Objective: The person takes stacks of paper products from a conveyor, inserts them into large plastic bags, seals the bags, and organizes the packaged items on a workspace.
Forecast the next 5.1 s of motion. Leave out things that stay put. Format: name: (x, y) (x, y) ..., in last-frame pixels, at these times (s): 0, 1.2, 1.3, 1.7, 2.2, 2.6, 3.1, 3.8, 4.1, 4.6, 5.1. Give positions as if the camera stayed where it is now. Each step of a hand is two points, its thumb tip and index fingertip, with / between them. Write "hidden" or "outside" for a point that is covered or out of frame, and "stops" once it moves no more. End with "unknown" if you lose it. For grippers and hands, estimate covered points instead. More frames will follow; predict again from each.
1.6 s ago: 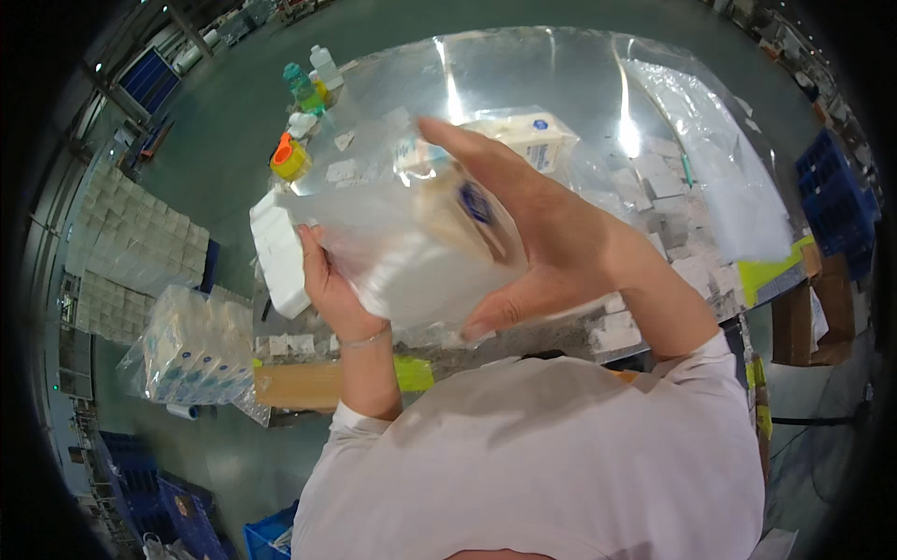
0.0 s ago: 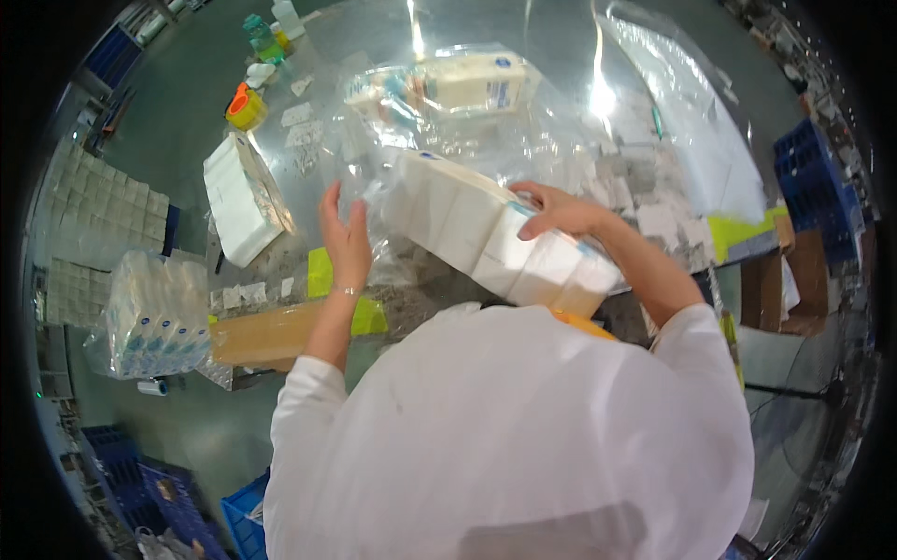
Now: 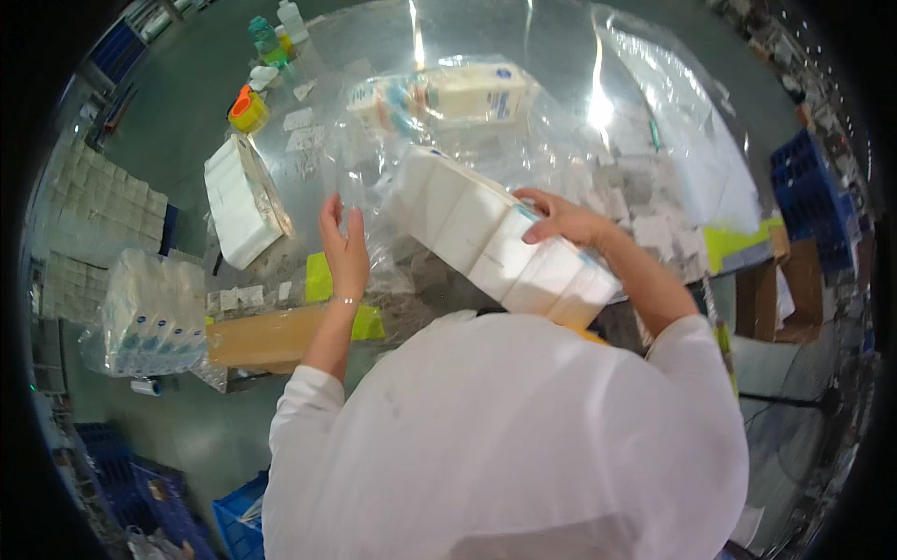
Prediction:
wrapped pack of toilet paper rolls: (502, 241) (607, 297) (588, 305) (525, 282) (449, 184) (421, 124) (425, 120) (410, 113) (412, 101) (432, 102) (423, 123)
wrapped pack of toilet paper rolls: hidden (680, 233) (680, 233) (680, 233) (680, 233) (680, 233) (680, 233) (680, 233) (680, 233) (680, 233) (662, 225)
large clear plastic bag: (442, 140) (440, 169) (434, 168) (441, 145) (461, 156) (467, 136) (484, 120) (491, 175) (466, 144) (436, 170) (477, 150)
left hand: (356, 211)/(337, 195) (433, 237)/(422, 205) (435, 219)/(424, 189) (420, 146)/(426, 147) (493, 306)/(526, 281) (491, 276)/(522, 248) outside (559, 63)/(555, 75) (527, 78)/(514, 61) (321, 194)/(316, 196) (436, 218)/(445, 190)
right hand: (529, 240)/(514, 201) (666, 322)/(647, 293) (652, 330)/(628, 303) (583, 281)/(545, 271) (503, 168)/(504, 142) (426, 131)/(438, 136) (477, 131)/(463, 96) (464, 108)/(457, 81) (448, 90)/(436, 71) (447, 129)/(444, 102) (719, 258)/(719, 257)

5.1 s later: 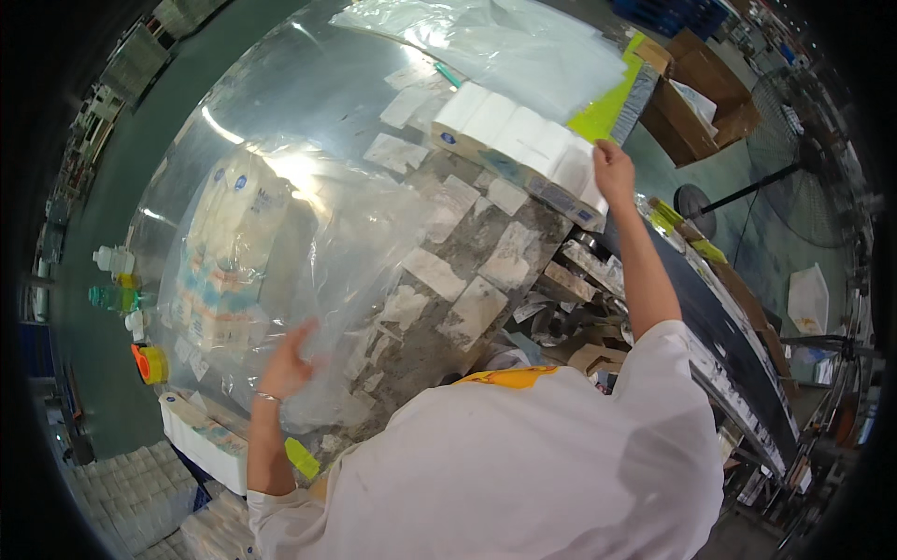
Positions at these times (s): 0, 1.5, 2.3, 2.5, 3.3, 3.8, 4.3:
wrapped pack of toilet paper rolls: (521, 151) (545, 259) (350, 278) (335, 270) (215, 254) (184, 255) (185, 240)
large clear plastic bag: (294, 273) (279, 296) (258, 342) (254, 317) (248, 350) (211, 333) (270, 308)
left hand: (314, 361)/(303, 328) (346, 354)/(285, 344) (352, 395)/(296, 375) (292, 402)/(263, 383) (308, 465)/(296, 462) (307, 472)/(275, 467) (346, 416)/(345, 397)
right hand: (597, 149)/(597, 145) (576, 273)/(547, 273) (362, 270)/(343, 293) (334, 248)/(337, 225) (188, 232)/(248, 190) (192, 269)/(162, 252) (273, 237)/(267, 190)

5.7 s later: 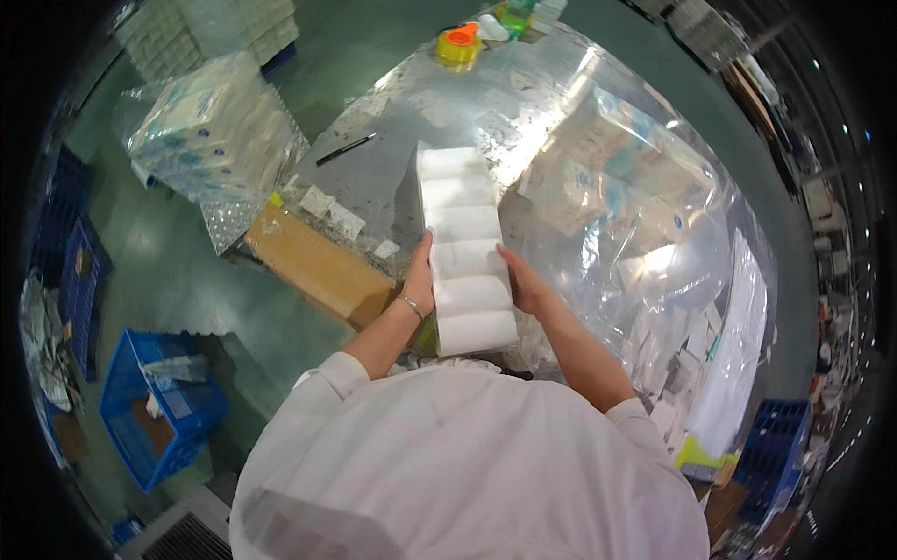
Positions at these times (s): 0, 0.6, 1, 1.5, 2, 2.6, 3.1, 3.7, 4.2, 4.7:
wrapped pack of toilet paper rolls: (465, 249) (495, 204) (497, 214) (509, 238) (535, 246) (532, 250) (523, 245) (484, 224) (526, 241) (550, 254)
left hand: (429, 231)/(456, 233) (478, 141)/(494, 154) (501, 142)/(512, 158) (520, 237)/(519, 203) (526, 253)/(525, 182) (513, 278)/(507, 183) (505, 276)/(517, 201) (483, 247)/(489, 183) (544, 184)/(544, 165) (595, 157)/(586, 173)
right hand: (497, 251)/(480, 258) (556, 208)/(529, 206) (595, 206)/(553, 207) (578, 275)/(594, 205) (579, 277)/(596, 210) (579, 267)/(593, 210) (580, 294)/(603, 216) (547, 254)/(584, 192) (635, 216)/(626, 222) (674, 232)/(668, 244)

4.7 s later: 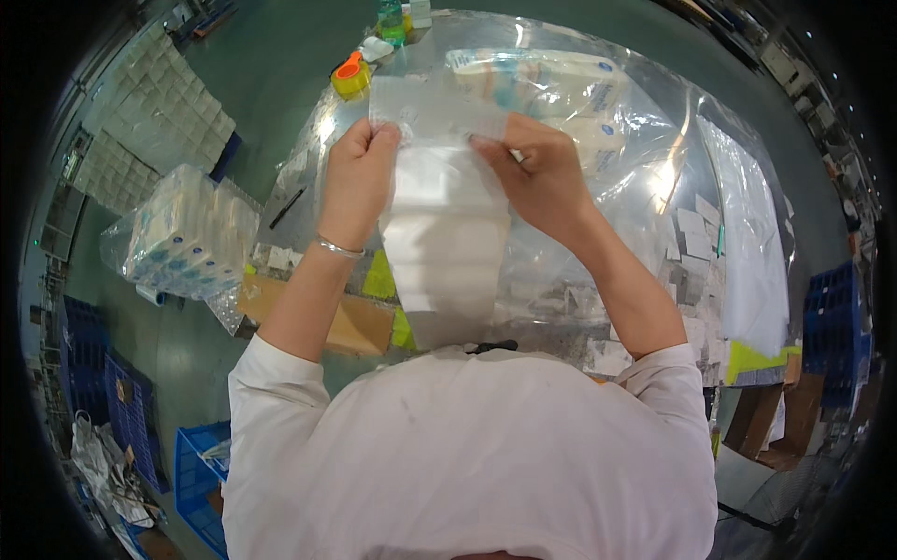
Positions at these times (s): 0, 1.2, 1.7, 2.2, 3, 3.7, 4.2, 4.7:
wrapped pack of toilet paper rolls: (443, 224) (446, 240) (443, 237) (444, 250) (493, 290) (495, 280) (491, 278) (483, 284)
left hand: (391, 129)/(398, 144) (408, 170)/(404, 164) (398, 143)/(399, 159) (389, 181)/(382, 166) (379, 357)/(343, 286) (435, 339)/(419, 273) (440, 336)/(424, 266) (439, 336)/(419, 265)
right hand: (482, 139)/(499, 153) (461, 180)/(496, 191) (449, 135)/(456, 155) (453, 173)/(452, 174) (431, 313)/(421, 292) (460, 316)/(449, 273) (485, 306)/(477, 264) (508, 300)/(492, 244)

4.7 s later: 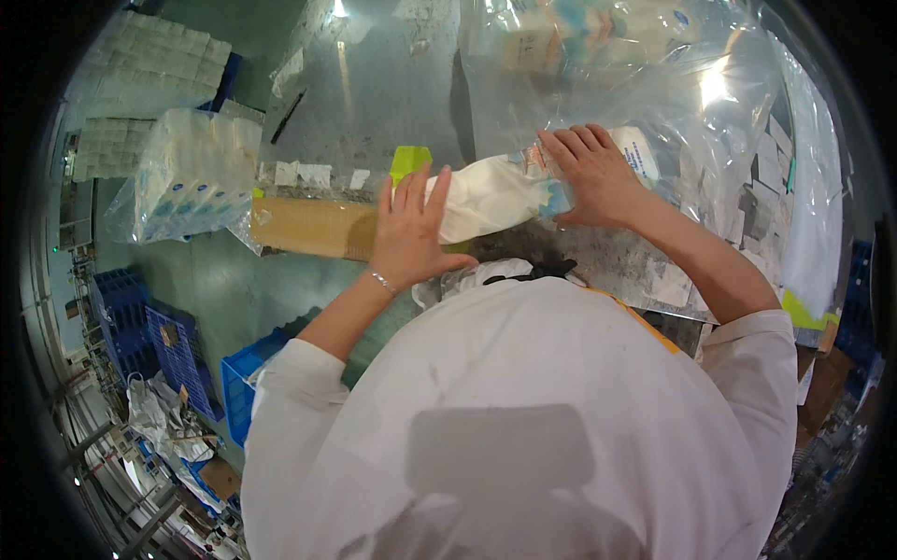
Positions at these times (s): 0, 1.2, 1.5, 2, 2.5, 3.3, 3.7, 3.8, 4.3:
wrapped pack of toilet paper rolls: (530, 185) (424, 124) (480, 147) (477, 163) (465, 163) (471, 181) (473, 170) (469, 169) (446, 141)
left hand: (474, 246)/(446, 163) (267, 102)/(305, 67) (363, 53)/(404, 37) (364, 46)/(386, 61) (372, 36)/(377, 35) (386, 74)/(377, 90) (405, 91)/(398, 60) (406, 101)/(408, 59) (366, 85)/(358, 50)
right hand: (559, 204)/(542, 136) (546, 179)/(520, 93) (550, 130)/(547, 23) (543, 66)/(546, 72) (517, 22)/(523, 28) (507, 72)/(501, 49) (524, 8)/(521, 21) outside (445, 15)/outside

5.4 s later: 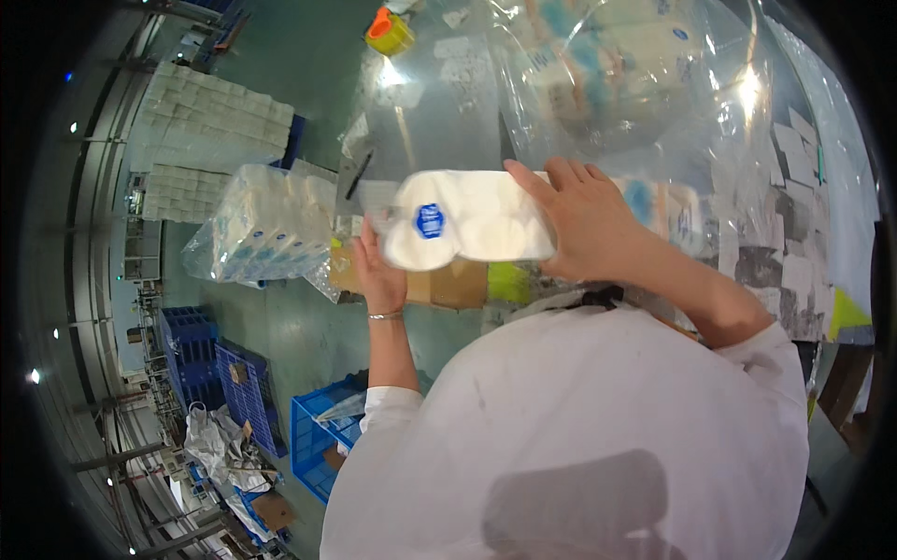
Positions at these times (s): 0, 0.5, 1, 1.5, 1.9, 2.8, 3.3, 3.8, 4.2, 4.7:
wrapped pack of toilet paper rolls: (540, 217) (588, 219) (584, 212) (622, 158) (768, 251) (707, 304) (708, 191) (594, 28) (593, 20) (600, 26)
large clear plastic bag: (631, 112) (631, 112) (631, 112) (631, 112) (631, 112) (645, 131) (712, 139) (654, 92) (654, 81) (653, 120)
left hand: (354, 239)/(366, 210) (542, 255)/(524, 179) (460, 184)/(444, 164) (560, 150)/(579, 137) (632, 203)/(626, 156) (574, 165)/(578, 169) (569, 266)/(554, 262) (577, 304)/(551, 298) (535, 274)/(516, 286) (518, 243)/(501, 250)
right hand: (554, 255)/(529, 171) (615, 248)/(606, 181) (596, 234)/(569, 168) (691, 210)/(662, 132) (807, 281)/(797, 250) (749, 312)/(721, 300) (744, 178)/(723, 151) (607, 10)/(609, 14) (563, 72)/(557, 53) (788, 278)/(789, 270)

